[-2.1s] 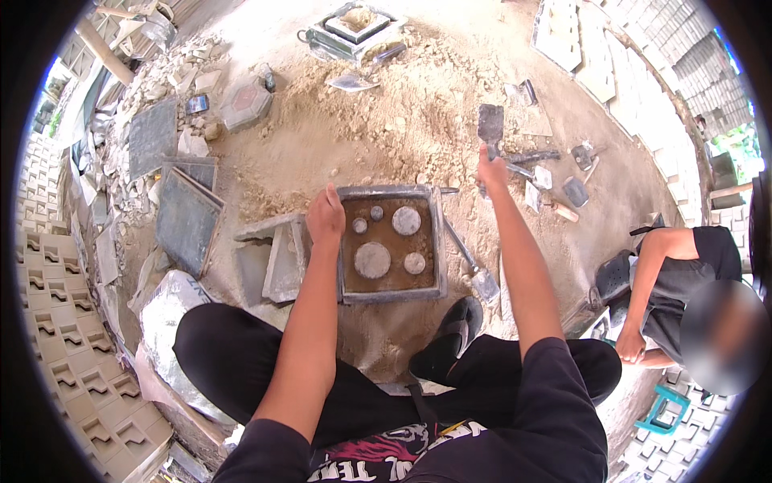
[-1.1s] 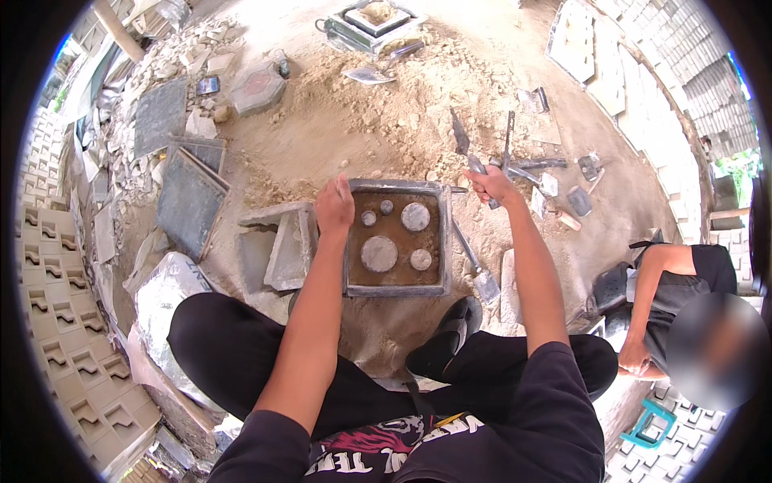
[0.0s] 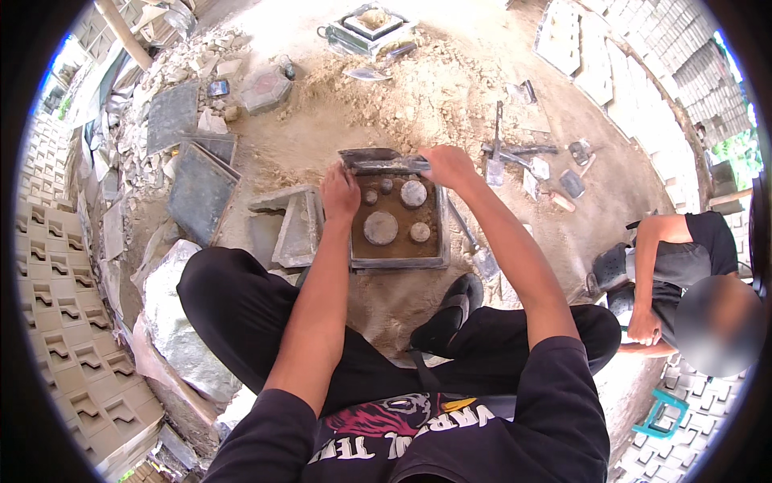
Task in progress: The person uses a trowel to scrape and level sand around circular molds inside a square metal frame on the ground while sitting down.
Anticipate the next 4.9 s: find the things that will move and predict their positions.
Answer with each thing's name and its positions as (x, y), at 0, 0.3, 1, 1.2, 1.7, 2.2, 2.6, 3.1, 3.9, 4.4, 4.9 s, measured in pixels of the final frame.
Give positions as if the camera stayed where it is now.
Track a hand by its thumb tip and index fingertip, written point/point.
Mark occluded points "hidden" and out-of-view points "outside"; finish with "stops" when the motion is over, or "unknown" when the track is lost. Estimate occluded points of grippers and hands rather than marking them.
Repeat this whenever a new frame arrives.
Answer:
flat-bladed metal trowel: (386, 161) (449, 139) (398, 170) (421, 163) (380, 171) (379, 165) (385, 165) (389, 173) (363, 178) (372, 181) (422, 176)
left hand: (353, 170)/(343, 161) (394, 183)/(382, 162) (360, 204)/(347, 180) stops
right hand: (428, 172)/(432, 163) (466, 164)/(485, 166) (432, 183)/(456, 175) (444, 175)/(463, 161) (417, 174)/(419, 168) (414, 169)/(411, 164) (422, 170)/(421, 165) (420, 178)/(423, 172) (392, 185)/(384, 171) (397, 179)/(390, 166) (453, 177)/(449, 171)

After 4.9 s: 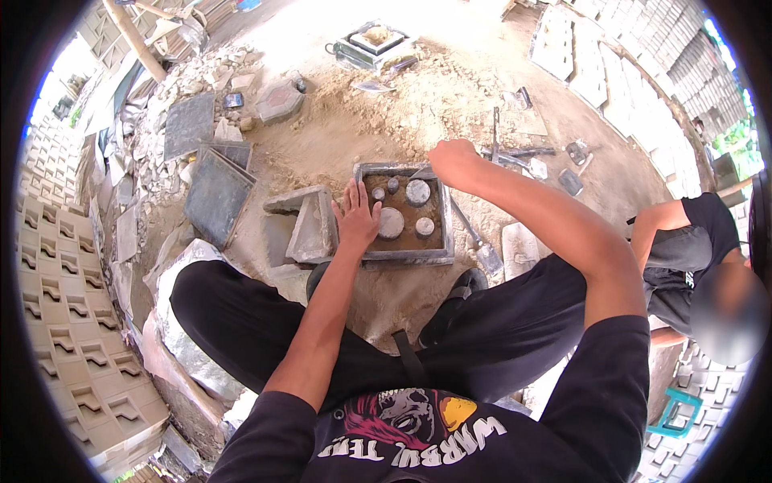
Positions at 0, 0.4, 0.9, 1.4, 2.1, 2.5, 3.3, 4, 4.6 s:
flat-bladed metal trowel: (423, 173) (479, 135) (437, 131) (445, 135) (433, 147) (387, 202) (454, 145) (444, 127) (459, 127)
left hand: (378, 205)/(359, 182) (379, 188)/(360, 168) (381, 188)/(361, 165) (382, 184)/(362, 163) (350, 166)/(356, 160) (365, 176)/(372, 172) (381, 182)/(366, 169) (389, 193)/(371, 174) (379, 178)/(368, 168)
right hand: (451, 172)/(448, 167) (488, 147)/(499, 155) (446, 135)/(448, 153) (455, 138)/(458, 163) (446, 161)/(449, 187) (388, 235)/(404, 238) (453, 165)/(465, 182) (439, 130)/(436, 149) (460, 148)/(449, 166)

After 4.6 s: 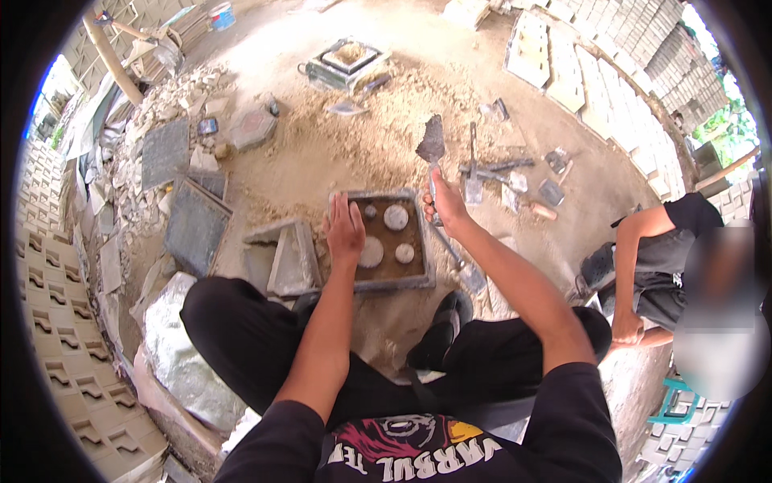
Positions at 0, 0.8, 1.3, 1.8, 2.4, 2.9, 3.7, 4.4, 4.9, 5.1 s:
flat-bladed metal trowel: (432, 150) (383, 233) (441, 156) (418, 145) (430, 145) (415, 237) (423, 186) (387, 175) (429, 163) (428, 161)
left hand: (352, 207)/(341, 196) (334, 226)/(326, 213) (365, 201)/(345, 185) (374, 209)/(346, 188) (366, 203)/(347, 188) (345, 198)/(366, 204) (360, 225)/(350, 210) (388, 262)/(378, 228) (390, 232)/(377, 201) (389, 205)/(371, 180)
right hand: (434, 171)/(424, 190) (389, 281)/(398, 275) (441, 175)/(451, 189) (420, 152)/(421, 168) (444, 158)/(438, 175) (439, 238)/(456, 254) (447, 211)/(462, 226) (420, 197)/(443, 208) (441, 182)/(458, 195) (436, 175)/(448, 195)

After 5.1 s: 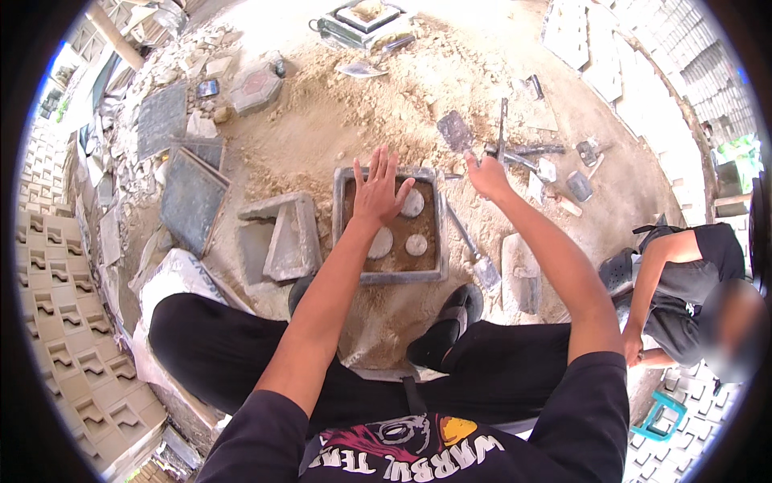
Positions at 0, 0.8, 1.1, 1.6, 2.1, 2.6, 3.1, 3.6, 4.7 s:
flat-bladed metal trowel: (458, 138) (454, 123) (459, 179) (441, 233) (438, 198) (483, 154) (460, 129) (480, 135) (436, 213)
left hand: (411, 184)/(392, 154) (397, 170)/(384, 152) (382, 153)/(396, 168) (390, 196)/(396, 226) (386, 201)/(384, 188) (399, 209)/(385, 180) (395, 215)/(382, 188) (393, 206)/(385, 184) (387, 189)/(390, 191)
right hand: (466, 155)/(477, 179) (466, 141)/(461, 167) (491, 195)/(495, 224) (474, 250)/(495, 248) (473, 226)/(490, 219) (490, 178)/(499, 192) (451, 139)/(458, 162) (491, 158)/(492, 181) (459, 241)/(480, 233)

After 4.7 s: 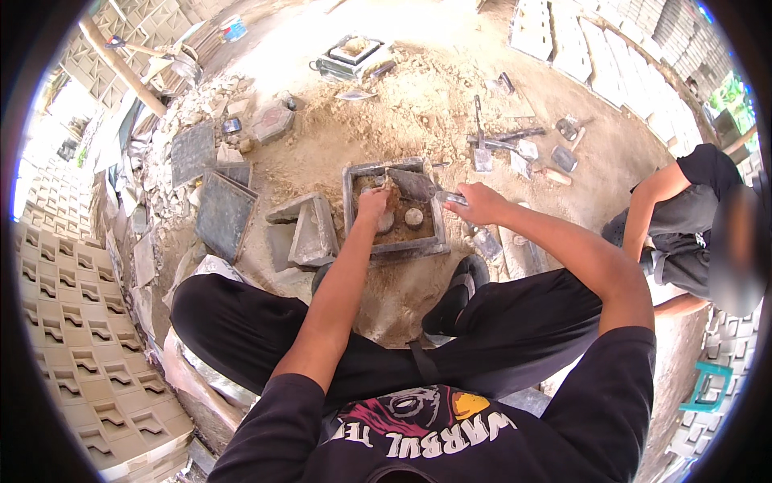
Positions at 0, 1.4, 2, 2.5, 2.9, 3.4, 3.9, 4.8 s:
flat-bladed metal trowel: (422, 188) (464, 145) (446, 156) (444, 164) (483, 140) (485, 149) (483, 160) (447, 185)
left hand: (385, 186)/(389, 188) (395, 198)/(372, 178) (433, 198)/(412, 173) (424, 180)/(404, 165) (393, 170)/(367, 160) (440, 221)/(445, 198) (404, 202)/(391, 176) (375, 194)/(363, 180)
right hand: (444, 206)/(465, 202) (489, 163)/(504, 149) (473, 174)/(489, 162) (472, 173)/(493, 167) (508, 153)/(531, 152) (513, 161)/(534, 156) (507, 167)/(529, 159) (476, 193)/(487, 172)

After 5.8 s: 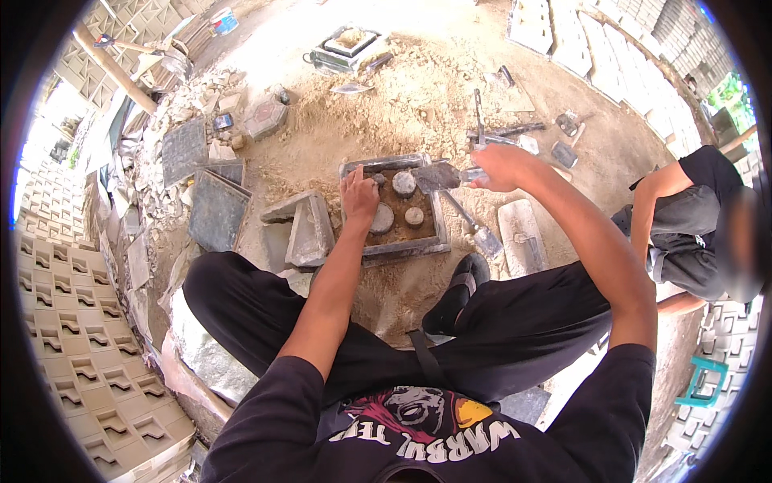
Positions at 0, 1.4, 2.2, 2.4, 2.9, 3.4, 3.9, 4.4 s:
flat-bladed metal trowel: (445, 176) (461, 137) (450, 136) stops
long-handled metal tamper: (472, 222) (472, 222) (484, 192) (471, 155) (420, 154) (420, 130) (413, 124) (413, 118)
left hand: (376, 185)/(373, 183) (391, 184)/(375, 171) (396, 184)/(384, 169) (388, 189)/(372, 174) (376, 190)/(349, 173) (354, 189)/(342, 187) (355, 187)/(346, 190) (354, 183)/(348, 196)
right hand: (475, 187)/(488, 168) (463, 157)/(475, 157) (475, 145)/(483, 161) (485, 104)/(480, 134) (438, 128)/(436, 156) (438, 120)/(438, 144) (425, 113)/(424, 137) (436, 99)/(432, 125)

